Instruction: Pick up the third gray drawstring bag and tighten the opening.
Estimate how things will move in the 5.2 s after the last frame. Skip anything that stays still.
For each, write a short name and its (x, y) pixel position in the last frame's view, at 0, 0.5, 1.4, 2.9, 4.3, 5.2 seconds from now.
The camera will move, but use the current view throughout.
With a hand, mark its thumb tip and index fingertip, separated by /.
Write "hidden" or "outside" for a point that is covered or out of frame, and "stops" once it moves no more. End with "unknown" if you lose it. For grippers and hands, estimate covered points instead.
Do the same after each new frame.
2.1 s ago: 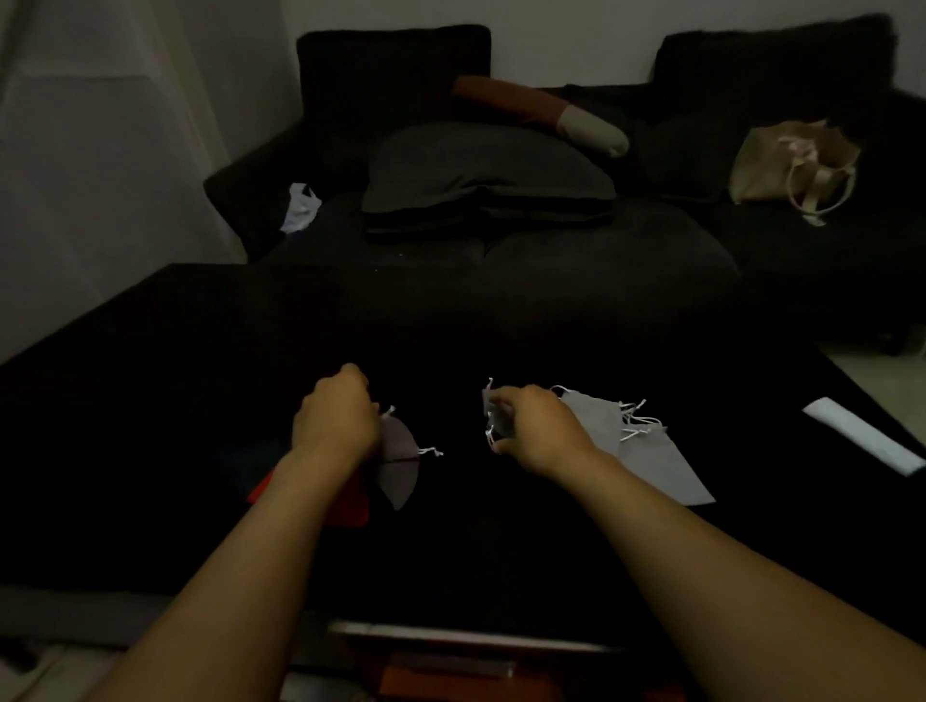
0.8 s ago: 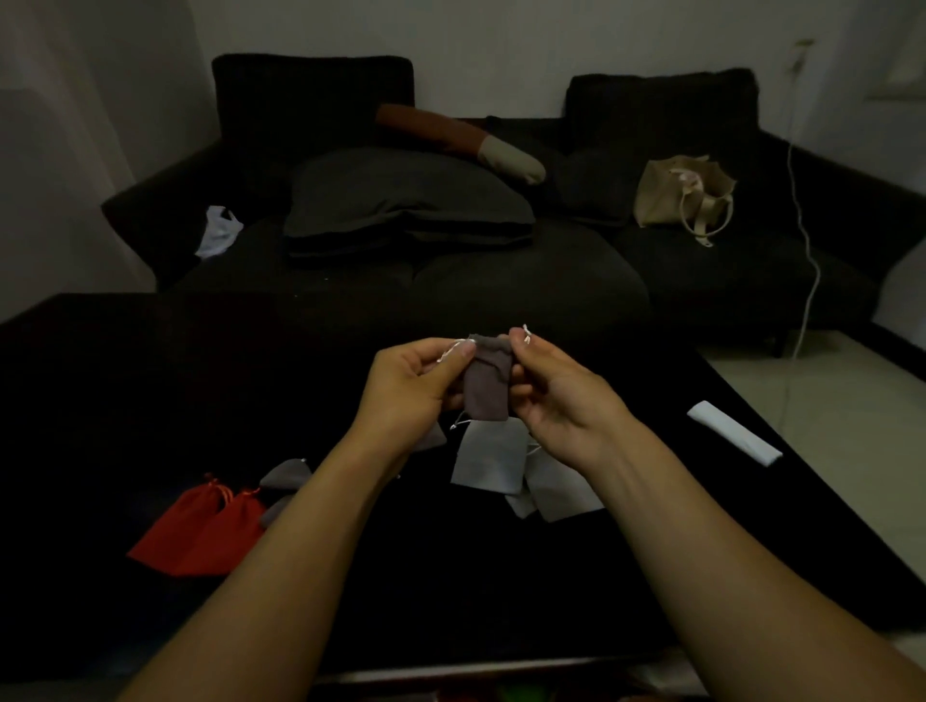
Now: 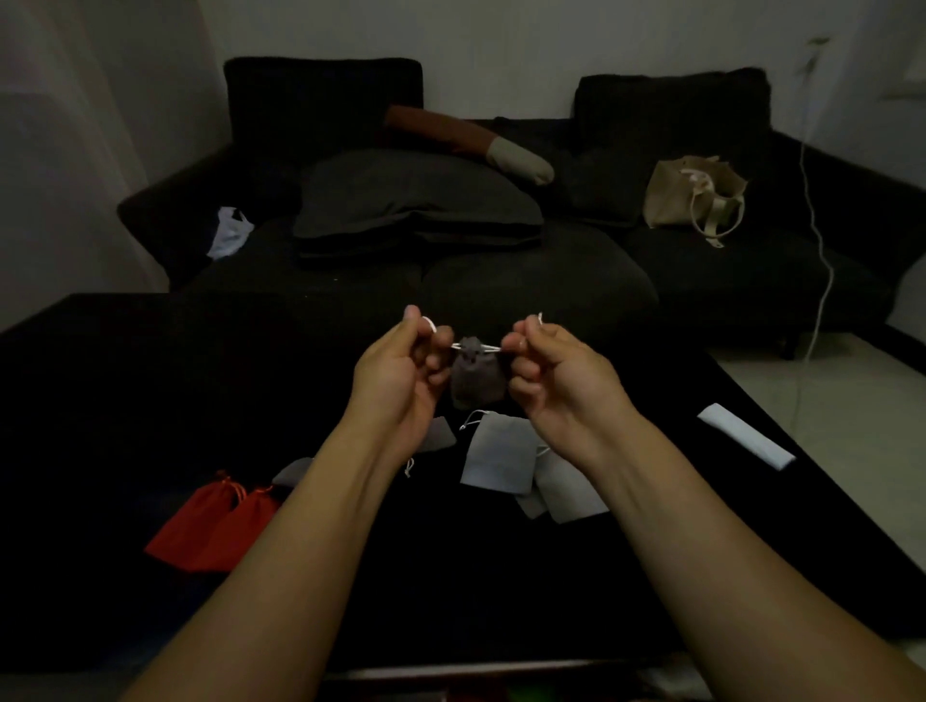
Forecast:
small dark gray drawstring bag: (476, 376) (480, 369) (473, 457) (516, 425) (491, 400) (490, 358)
left hand: (416, 307)/(434, 327) (476, 340)/(476, 315) (522, 383)/(520, 404) (493, 377)/(498, 362) (462, 357)/(466, 344) (450, 308)/(461, 316)
right hand: (523, 321)/(514, 328) (502, 334)/(488, 342) (498, 359)/(491, 362) (499, 386)/(504, 383) (509, 344)/(490, 365) (529, 291)/(530, 318)

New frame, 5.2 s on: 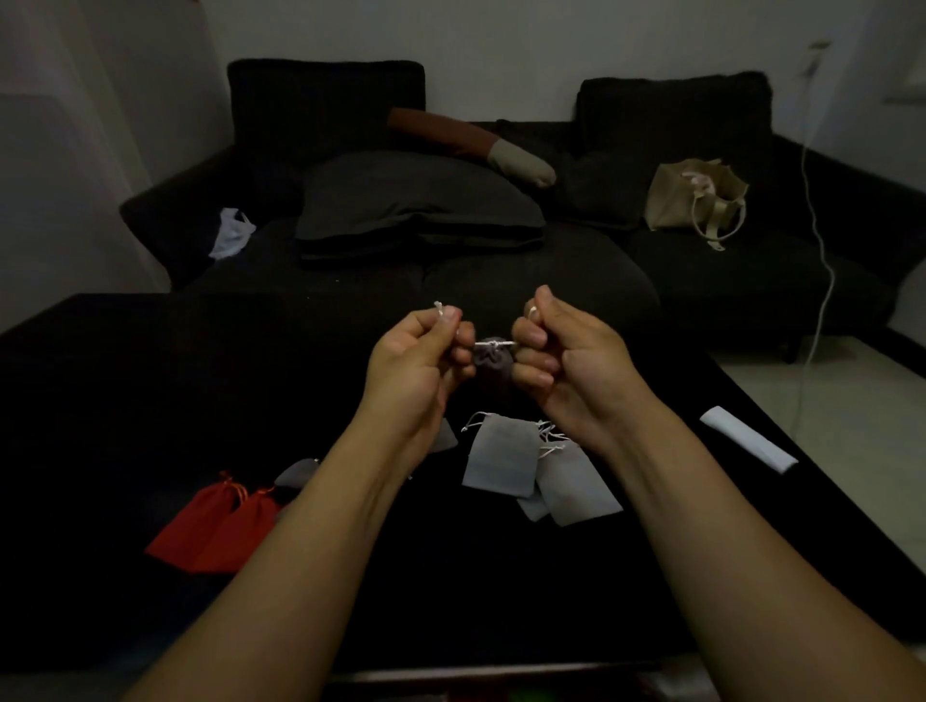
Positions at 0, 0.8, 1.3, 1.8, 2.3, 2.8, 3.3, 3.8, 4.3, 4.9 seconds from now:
small dark gray drawstring bag: (493, 360) (495, 421) (455, 428) (455, 445) (450, 443) (450, 432) (448, 425) (448, 430) (472, 489) (478, 463)
left hand: (453, 309)/(465, 318) (480, 398)/(483, 396) (475, 368)/(482, 381) (478, 390)/(488, 386) (472, 392)/(480, 397) (471, 388)/(484, 398) (468, 375)/(478, 380) (461, 377)/(450, 355) (483, 437)/(470, 391) (483, 409)/(478, 369)
right hand: (532, 293)/(533, 320) (497, 387)/(501, 401) (484, 399)/(491, 403) (489, 390)/(480, 379) (483, 385)/(482, 392) (475, 387)/(478, 388) (478, 368)/(476, 376) (487, 383)/(476, 382) (474, 419)/(471, 403) (489, 397)/(480, 394)

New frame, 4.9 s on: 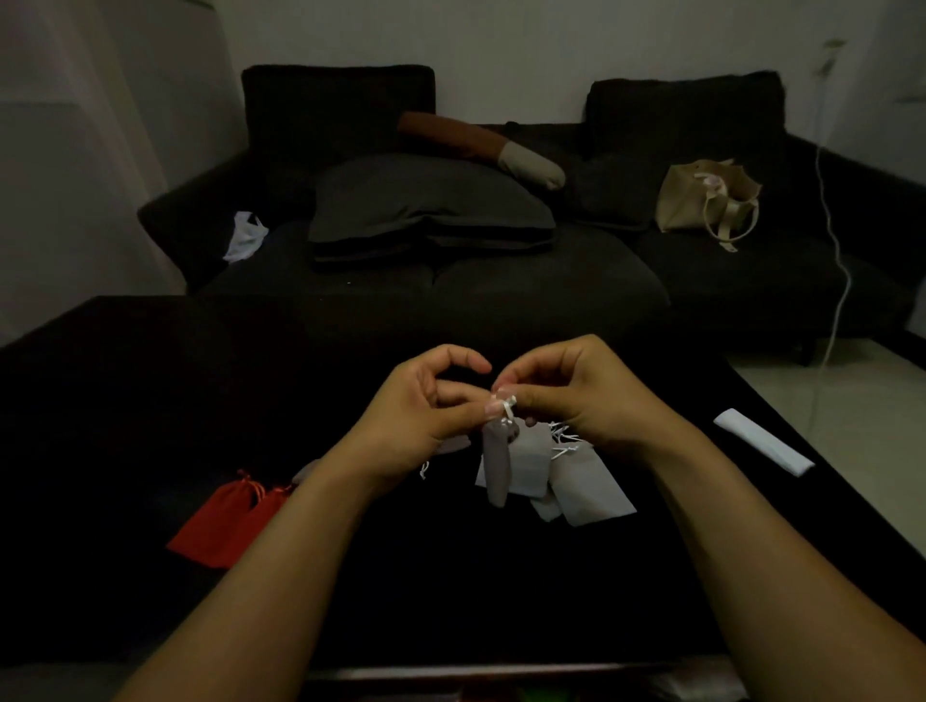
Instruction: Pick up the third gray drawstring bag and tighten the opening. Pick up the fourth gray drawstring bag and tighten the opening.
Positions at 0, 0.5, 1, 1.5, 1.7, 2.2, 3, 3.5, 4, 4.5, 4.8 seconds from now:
small dark gray drawstring bag: (496, 462) (492, 430) (500, 427) (493, 432) (506, 436) (505, 442) (445, 422) (308, 433) (315, 447) stops
small dark gray drawstring bag: (454, 444) (454, 444) (454, 444) (454, 444) (454, 444) hidden hidden (437, 435) (465, 386) (509, 394) (505, 333)
left hand: (498, 409)/(494, 370) (485, 379)/(494, 372) (482, 376)/(490, 364) (487, 378)/(484, 363) (490, 389)/(502, 371) (495, 396)/(503, 393) (464, 385)/(453, 384) (337, 455)/(303, 430) (449, 354)/(469, 366) (467, 328)/(483, 381) (446, 298)/(465, 358)
right hand: (504, 397)/(495, 395) (499, 385)/(489, 389) (497, 376)/(482, 397) (487, 372)/(487, 389) (499, 379)/(484, 389) (491, 384)/(482, 394) (464, 359)/(454, 386) (407, 488)/(418, 462) (478, 365)/(466, 350) (530, 357)/(530, 381) (553, 322)/(558, 346)

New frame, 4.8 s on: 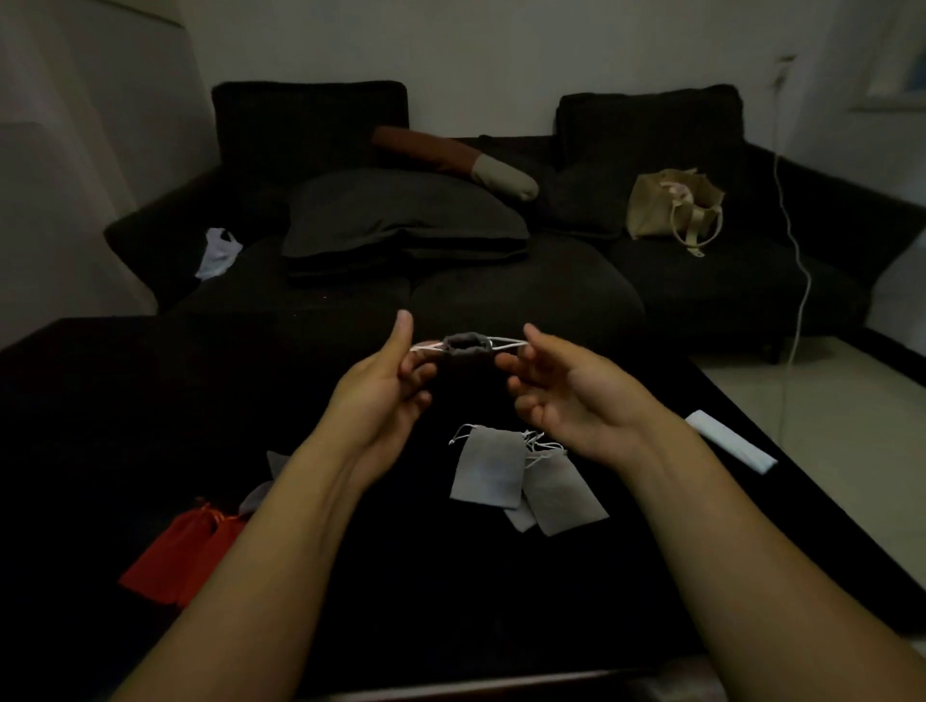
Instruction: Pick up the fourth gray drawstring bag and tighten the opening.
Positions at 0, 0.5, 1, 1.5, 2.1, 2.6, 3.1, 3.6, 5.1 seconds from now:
small dark gray drawstring bag: (467, 346) (473, 351) (463, 346) (466, 369) (452, 387) (492, 465) (514, 486) (484, 444) (454, 432)
left hand: (410, 313)/(429, 373) (392, 314)/(412, 344) (408, 318)/(421, 357) (408, 309)/(416, 351) (432, 328)/(448, 319) (485, 371)/(512, 391) (498, 402)/(513, 433) (473, 376)/(483, 375) (443, 364)/(448, 357)
right hand: (516, 333)/(521, 357) (541, 304)/(524, 314) (519, 312)/(515, 345) (514, 308)/(519, 344) (492, 343)/(478, 332) (485, 351)/(462, 348) (489, 390)/(485, 382) (475, 395)/(478, 371) (460, 376)/(449, 408)

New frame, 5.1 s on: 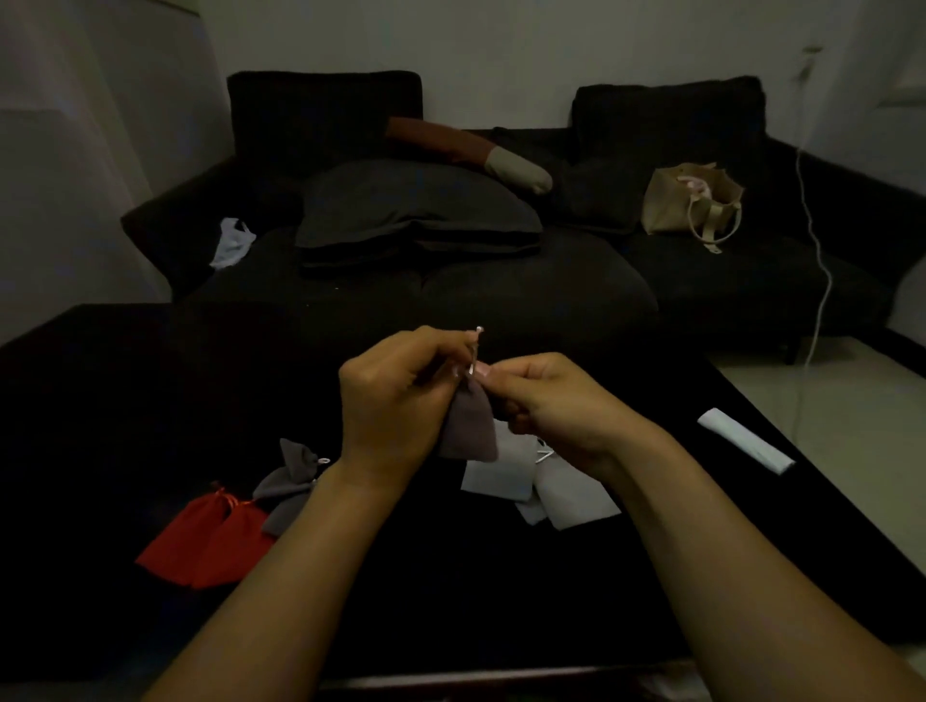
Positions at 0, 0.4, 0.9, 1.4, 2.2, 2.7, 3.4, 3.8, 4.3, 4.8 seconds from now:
small dark gray drawstring bag: (469, 423) (481, 421) (493, 408) (448, 374) (461, 398) (477, 385) (464, 410) (457, 425) (441, 443) (440, 429)
left hand: (459, 354)/(464, 348) (466, 352)/(465, 341) (450, 340)/(466, 332) (398, 309)/(456, 318) (423, 309)/(446, 345) (447, 376)/(465, 347) (476, 379)/(490, 384) (468, 377)/(483, 371) (469, 397)/(473, 398) (463, 380)/(469, 376)
right hand: (475, 367)/(463, 398) (484, 337)/(459, 334) (499, 325)/(470, 328) (506, 321)/(490, 331) (504, 318)/(484, 339) (498, 328)/(475, 343) (479, 400)/(488, 402) (483, 388)/(474, 379) (470, 401)/(474, 397) (475, 370)/(478, 370)

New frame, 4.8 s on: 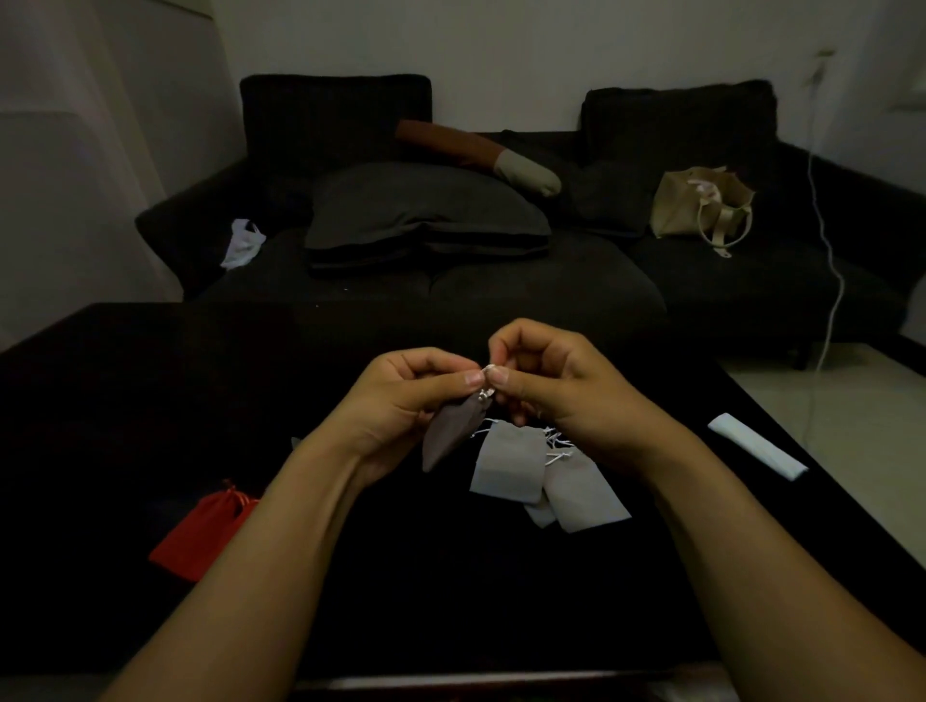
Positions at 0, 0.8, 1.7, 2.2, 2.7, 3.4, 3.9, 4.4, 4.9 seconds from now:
small dark gray drawstring bag: (453, 430) (457, 431) (489, 406) (496, 404) (501, 406) (493, 422) (489, 402) (483, 421) (480, 413)
left hand: (477, 382)/(482, 377) (477, 383)/(470, 353) (493, 353)/(504, 346) (489, 343)/(493, 338) (495, 351)/(490, 333) (494, 374)/(509, 353) (490, 351)/(501, 342) (491, 368)/(507, 351) (491, 363)/(499, 349)
right hand: (488, 371)/(491, 371) (485, 395)/(474, 384) (511, 361)/(512, 363) (501, 360)/(496, 352) (508, 357)/(481, 363) (499, 355)/(501, 378) (504, 343)/(497, 360) (500, 363)/(492, 374) (492, 357)/(493, 367)

